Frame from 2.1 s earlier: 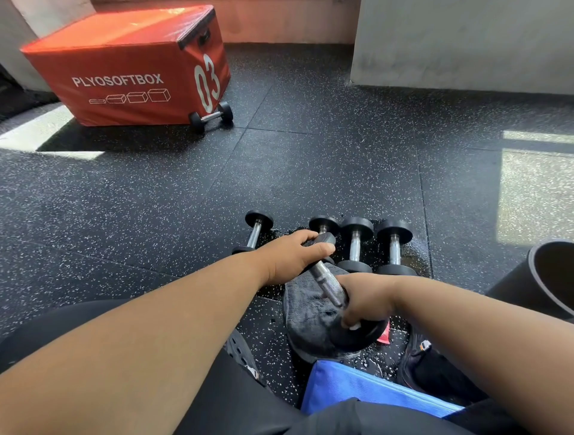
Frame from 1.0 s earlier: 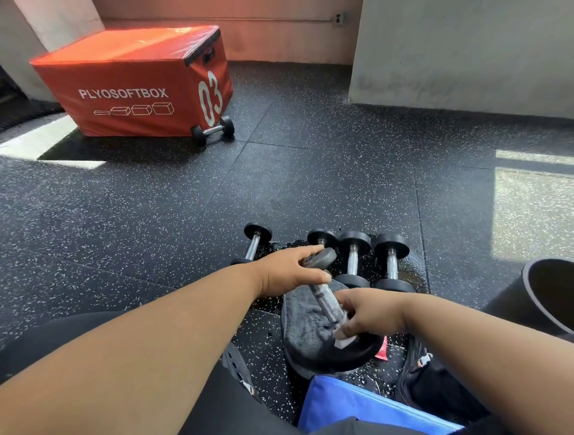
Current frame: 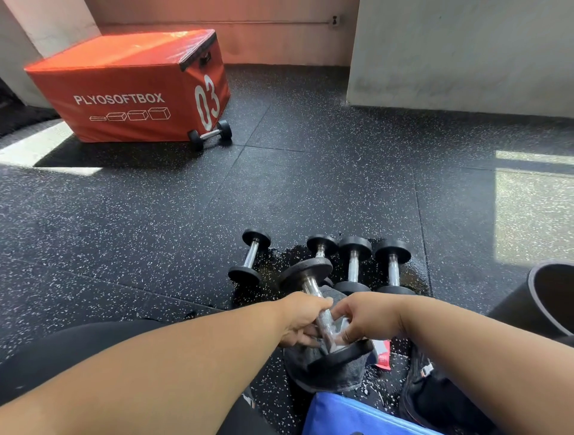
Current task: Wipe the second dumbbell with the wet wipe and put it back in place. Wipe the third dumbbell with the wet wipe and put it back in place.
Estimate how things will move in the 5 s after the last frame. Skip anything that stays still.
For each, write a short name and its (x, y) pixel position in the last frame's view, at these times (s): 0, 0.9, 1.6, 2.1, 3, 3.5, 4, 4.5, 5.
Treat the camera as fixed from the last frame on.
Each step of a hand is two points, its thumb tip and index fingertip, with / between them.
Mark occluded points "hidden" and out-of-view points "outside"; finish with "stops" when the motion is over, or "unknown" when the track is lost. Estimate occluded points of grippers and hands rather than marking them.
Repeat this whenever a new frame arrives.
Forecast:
black dumbbell with chrome handle: (324, 318) (287, 270) (279, 242) (290, 237) (292, 244) stops
black dumbbell with chrome handle: (320, 252) (320, 252) (320, 252) (320, 252) (320, 252) (320, 254) (319, 241) (334, 245) (333, 312)
white wet wipe: (337, 332) (369, 256) (364, 251) (369, 257) (376, 265) (369, 267) (374, 252) (368, 241) (351, 286)
left hand: (332, 300)/(335, 314) (290, 254)/(289, 264) (281, 254)/(271, 262) (292, 250)/(284, 256) (308, 244)/(299, 236) (315, 238)/(321, 240) (310, 230)/(312, 230) (300, 221)/(303, 220) (301, 270)/(308, 258)
right hand: (335, 339)/(332, 324) (373, 256)/(359, 249) (357, 239)/(361, 248) (376, 241)/(374, 246) (376, 259)/(372, 259) (373, 267)/(370, 259) (374, 253)/(375, 246) (370, 245)/(361, 229) (354, 298)/(354, 278)

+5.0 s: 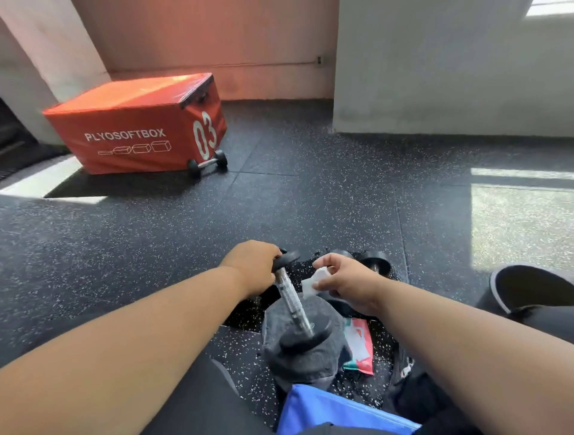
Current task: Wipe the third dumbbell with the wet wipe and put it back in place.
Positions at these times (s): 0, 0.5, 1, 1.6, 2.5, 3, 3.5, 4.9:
black dumbbell with chrome handle: (292, 300) (287, 306) (279, 300) (276, 296) (285, 297) (286, 298) (295, 295) (286, 293)
white wet wipe: (314, 283) (279, 278) (266, 276) (260, 281) (269, 277) (272, 278) (275, 282) (277, 277)
left hand: (270, 270)/(277, 260) (265, 274)/(271, 258) (254, 274)/(255, 268) (266, 255)/(264, 253) (280, 244)/(273, 267) (288, 240)/(273, 261) (282, 250)/(273, 279) (285, 249)/(279, 272)
right hand: (317, 293)/(316, 276) (277, 282)/(300, 270) (258, 276)/(267, 282) (258, 281)/(257, 283) (261, 287)/(267, 286) (262, 279)/(272, 276) (271, 292)/(279, 291) (280, 293)/(279, 289)

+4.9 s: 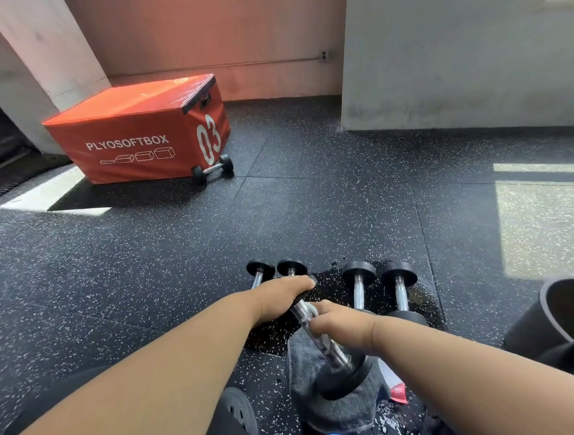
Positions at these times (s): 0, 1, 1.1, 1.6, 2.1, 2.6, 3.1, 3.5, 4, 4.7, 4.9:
black dumbbell with chrome handle: (321, 335) (319, 344) (322, 342) (320, 336) (323, 334) (327, 339) (321, 344) (319, 343) (321, 343) (322, 348) (319, 343)
white wet wipe: (308, 313) (304, 317) (304, 318) (307, 321) (314, 323) (312, 320) (314, 323) (339, 375) (316, 334) (322, 367) (322, 344)
left hand: (317, 280)/(310, 305) (308, 286)/(306, 301) (316, 283)/(314, 299) (322, 271)/(300, 295) (316, 275)/(303, 306) (326, 283)/(301, 282) (327, 301)/(314, 276) (322, 305)/(316, 277) (320, 300)/(313, 277) (326, 311)/(321, 279) (317, 304)/(312, 277)
right hand: (313, 334)/(311, 327) (293, 319)/(314, 321) (297, 311)/(313, 318) (300, 318)/(310, 315) (312, 327)/(326, 330) (303, 328)/(311, 325) (305, 344)/(311, 337) (331, 383)/(332, 374) (302, 342)/(320, 340) (308, 367)/(311, 360) (321, 342)/(312, 350)

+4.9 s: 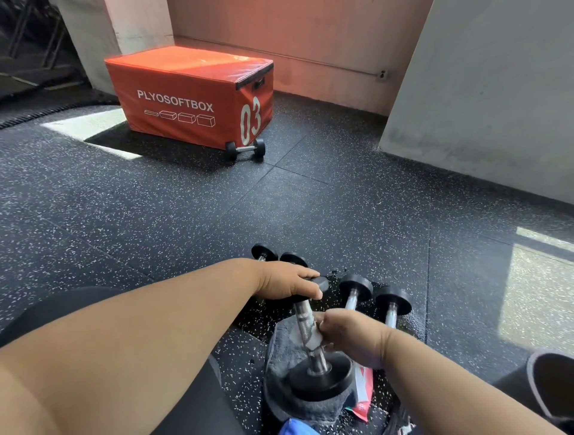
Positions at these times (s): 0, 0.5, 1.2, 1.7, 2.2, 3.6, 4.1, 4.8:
black dumbbell with chrome handle: (310, 332) (312, 337) (312, 332) (318, 341) (322, 346) (312, 332) stops
white wet wipe: (313, 334) (307, 316) (312, 327) (305, 325) (317, 345) (314, 365) (324, 371) (323, 348)
left hand: (320, 295)/(321, 271) (327, 298)/(323, 273) (331, 292)/(316, 274) (339, 303)/(327, 274) (348, 310)/(333, 277) (325, 287)/(315, 276) (332, 291)/(313, 273) (327, 288)/(311, 274)
right hand: (314, 331)/(302, 337) (297, 317)/(312, 318) (304, 341)/(320, 322) (299, 329)/(295, 312) (294, 333)/(294, 336) (312, 357)/(309, 320) (306, 364)/(303, 331) (322, 357)/(310, 321)

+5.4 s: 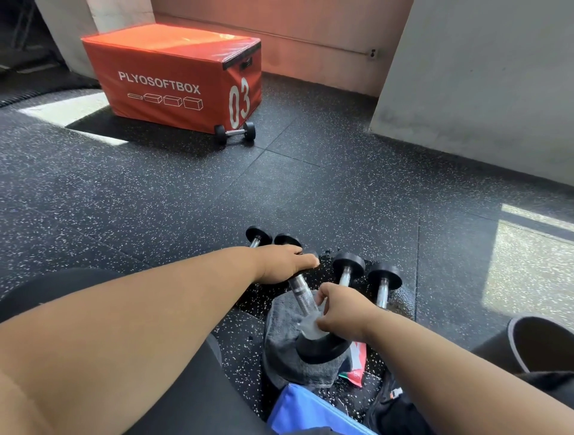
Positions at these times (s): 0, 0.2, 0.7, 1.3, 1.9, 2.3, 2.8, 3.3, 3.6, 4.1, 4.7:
white wet wipe: (311, 326) (311, 334) (312, 337) (315, 341) (317, 343) (318, 344) (319, 346) (317, 329) stops
right hand: (324, 321)/(319, 307) (315, 326)/(314, 303) (313, 340)/(302, 310) (317, 340)/(305, 305) (306, 329)/(309, 307) (303, 340)/(300, 310) (295, 335)/(303, 311) (319, 339)/(314, 320) (313, 332)/(311, 319) (318, 339)/(308, 317) (321, 340)/(318, 306)

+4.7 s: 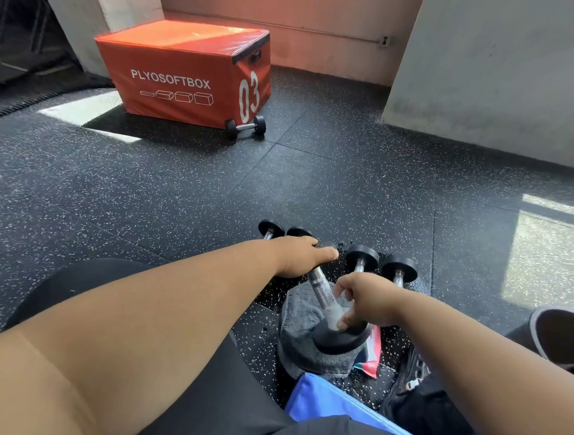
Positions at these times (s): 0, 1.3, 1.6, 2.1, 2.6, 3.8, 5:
black dumbbell with chrome handle: (324, 292) (325, 294) (324, 294) (326, 296) (326, 295) (334, 310) (336, 297)
white wet wipe: (335, 317) (326, 331) (327, 329) (330, 330) (333, 331) (347, 312) (395, 315)
left hand: (338, 252)/(313, 240) (340, 254)/(316, 240) (338, 254)/(313, 240) (345, 258)/(323, 239) (344, 258)/(322, 241) (352, 285)/(343, 248) (349, 286)/(345, 295)
right hand: (338, 331)/(335, 297) (325, 331)/(320, 301) (325, 331)/(322, 303) (323, 325)/(324, 304) (326, 329)/(317, 305) (328, 297)/(325, 300) (370, 298)/(372, 298)

